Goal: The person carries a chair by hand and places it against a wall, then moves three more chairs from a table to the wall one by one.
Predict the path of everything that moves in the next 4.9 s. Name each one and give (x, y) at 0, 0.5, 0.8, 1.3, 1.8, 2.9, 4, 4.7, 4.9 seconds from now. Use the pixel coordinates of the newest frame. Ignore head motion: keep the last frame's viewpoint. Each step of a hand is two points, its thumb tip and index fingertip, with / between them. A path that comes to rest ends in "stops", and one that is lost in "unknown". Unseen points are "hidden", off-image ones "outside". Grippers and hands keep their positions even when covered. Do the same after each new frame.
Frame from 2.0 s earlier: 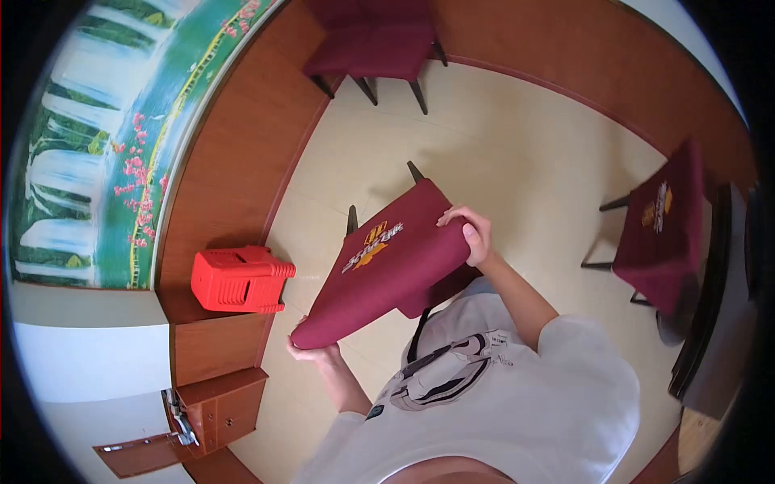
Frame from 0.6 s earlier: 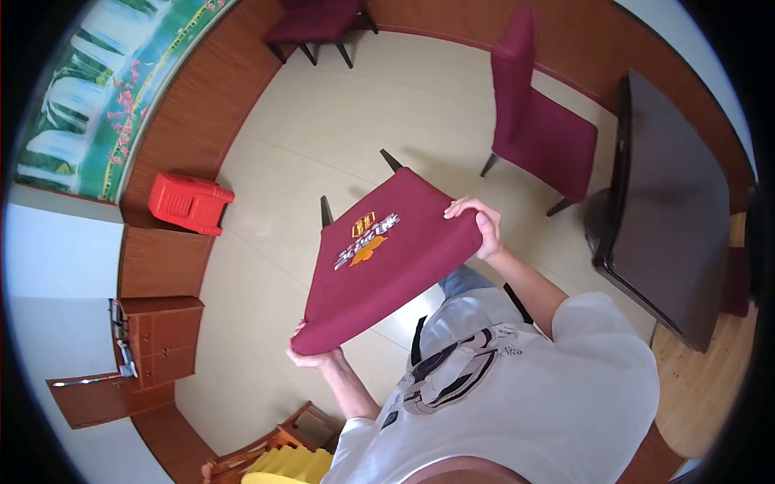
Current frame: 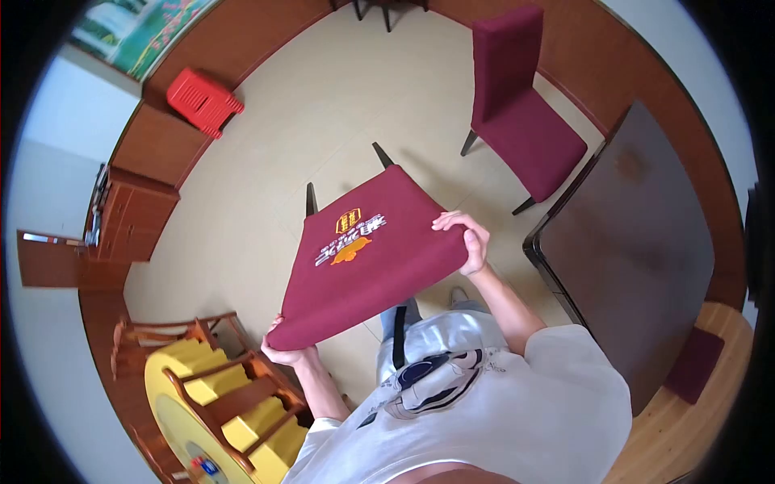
maroon covered chair: (363, 248) (459, 386) (488, 449) outside outside outside outside (514, 472) (522, 467)
left hand: (265, 336)/(276, 328) (362, 443)/(375, 435) outside/(421, 483) outside outside outside outside outside outside
right hand: (468, 233)/(447, 227) (553, 369)/(534, 360) (571, 424)/(557, 418) (593, 465)/(581, 463) (614, 459)/(599, 462) (557, 477)/(555, 479) (587, 436)/(585, 436) (589, 424)/(588, 425) (593, 424)/(592, 426)

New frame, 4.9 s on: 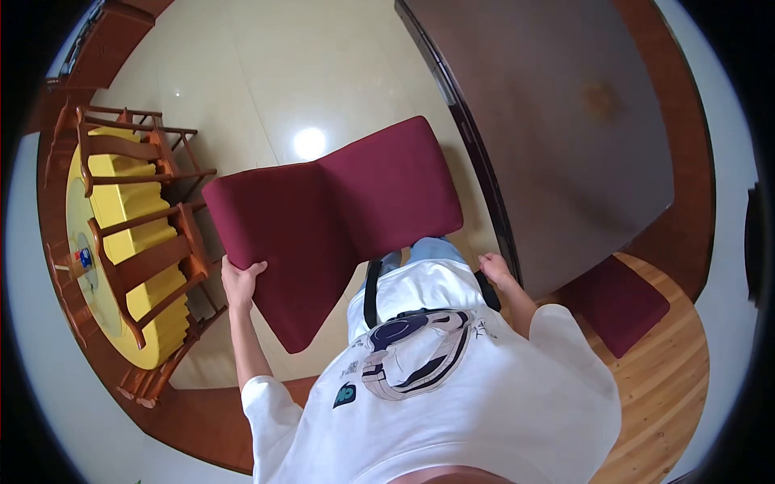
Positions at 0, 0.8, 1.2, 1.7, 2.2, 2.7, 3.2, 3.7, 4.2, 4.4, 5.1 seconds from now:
maroon covered chair: (329, 218) (334, 196) (321, 208) (250, 270) (248, 264) (201, 196) (401, 150) stops
left hand: (260, 263)/(241, 251) (254, 231)/(240, 216) (250, 232)/(236, 215) (281, 319)/(256, 295) (239, 373)/(241, 372) (191, 253)/(196, 251) (170, 200)/(173, 203) (155, 84)/(158, 86) outside/(191, 4) (188, 6)/(188, 10) outside
right hand: (480, 257)/(480, 263) (478, 247)/(478, 250) (477, 256)/(480, 259) (350, 218)/(353, 223) (218, 236)/(224, 209) (197, 206)/(197, 163) (182, 122)/(196, 106) (215, 83)/(221, 90) outside outside outside

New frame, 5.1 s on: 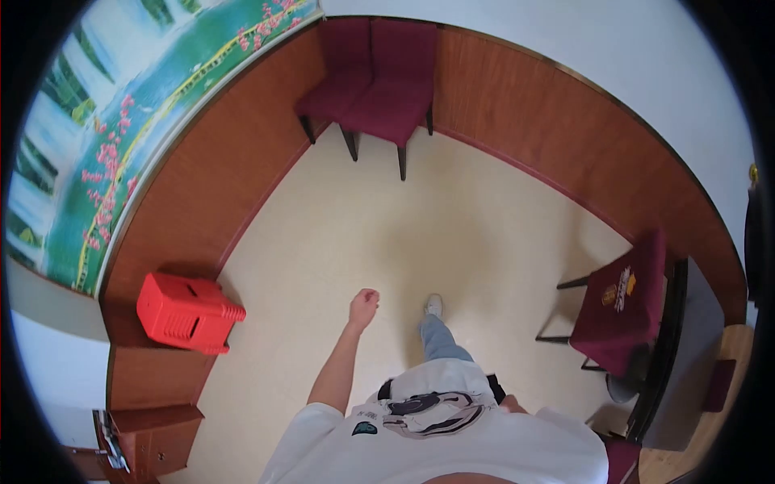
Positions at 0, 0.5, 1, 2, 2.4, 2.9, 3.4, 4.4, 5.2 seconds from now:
maroon covered chair: (395, 97) (395, 97) (395, 97) (395, 97) (409, 89) (416, 83) (437, 85) (421, 107) (488, 130)
left hand: (373, 297)/(374, 297) (329, 303)/(326, 305) (308, 156)/(310, 159) (372, 20)/(371, 25) (389, 25)/(393, 31) (410, 21)/(410, 27) (433, 21)/(434, 24) (384, 24)/(389, 27) (472, 19)/(478, 25)
right hand: (499, 399)/(498, 405) (445, 190)/(450, 196) (422, 181)/(423, 185) (385, 149)/(380, 153) (369, 138)/(364, 144) (370, 154)/(364, 158) (433, 173)/(429, 179) (455, 76)/(448, 69) (557, 123)/(550, 109)

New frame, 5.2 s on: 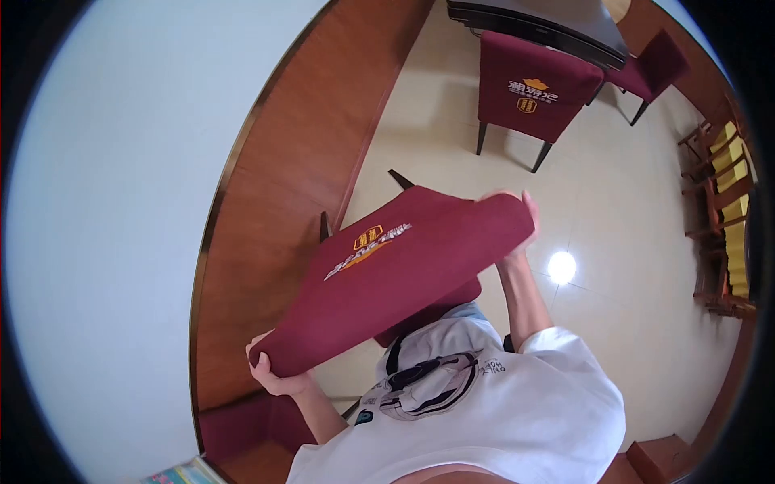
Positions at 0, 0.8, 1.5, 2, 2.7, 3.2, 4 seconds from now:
maroon covered chair: (387, 272) (267, 182) (408, 50) (357, 32) (342, 16) outside outside
left hand: (258, 358)/(265, 340) (176, 300)/(187, 284) (295, 147)/(296, 152) (256, 102)/(264, 110) (302, 24)/(282, 29) (326, 10)/(308, 11) outside
right hand: (524, 196)/(492, 203) (258, 59)/(243, 100) outside/(399, 11) outside outside (417, 20)/(418, 27) (440, 41)/(441, 48)

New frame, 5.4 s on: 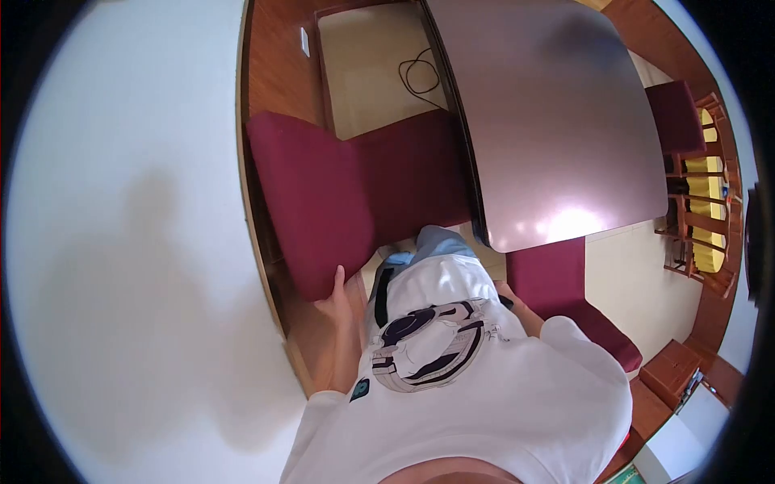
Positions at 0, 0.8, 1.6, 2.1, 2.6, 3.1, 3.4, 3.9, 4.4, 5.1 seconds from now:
maroon covered chair: (357, 194) (352, 96) (351, 112) (353, 136) stops
left hand: (339, 269)/(311, 268) (318, 134)/(293, 142) (306, 140)/(281, 147) (317, 190)/(309, 192) (383, 341)/(375, 342) (459, 340)/(452, 336) (481, 329)/(475, 326) (457, 310)/(452, 309) (455, 368)/(450, 366) (486, 387)/(483, 386)
right hand: (481, 284)/(483, 285) (516, 246)/(512, 251) (470, 272)/(465, 265) (455, 359)/(451, 364) (484, 384)/(479, 382) (428, 409)/(422, 409) (426, 409)/(419, 409) (453, 415)/(448, 412) (461, 429)/(456, 426) (471, 434)/(468, 431)

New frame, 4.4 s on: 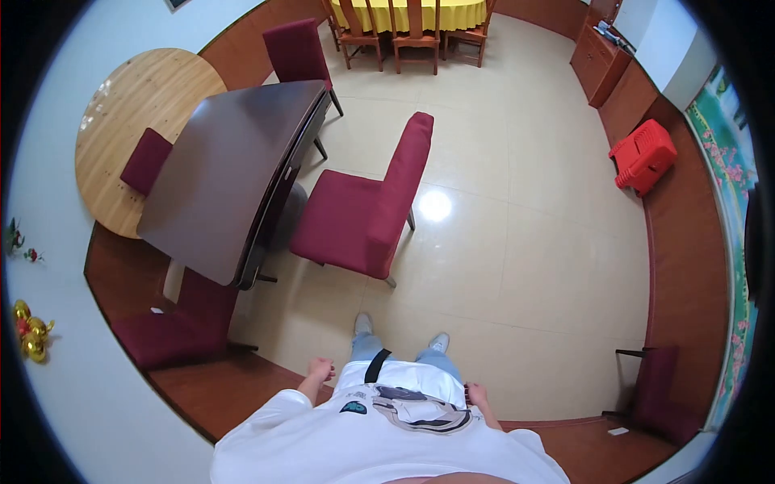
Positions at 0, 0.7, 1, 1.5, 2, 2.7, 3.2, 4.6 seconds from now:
maroon covered chair: (367, 215) (367, 215) (367, 215) (367, 215) (363, 210) (404, 221) (465, 257) (550, 321)
left hand: (332, 359)/(333, 362) (362, 338)/(364, 341) (345, 257)/(349, 259) (389, 124)/(388, 126) (424, 111)/(431, 124) (479, 148)/(483, 162) (561, 205)/(564, 219) (646, 306)/(642, 317)
right hand: (468, 383)/(464, 388) (499, 370)/(494, 372) (498, 375)/(492, 377) (411, 282)/(427, 273) (366, 226)/(401, 224) (424, 303)/(446, 306) (502, 381)/(518, 377) (594, 424)/(600, 421)

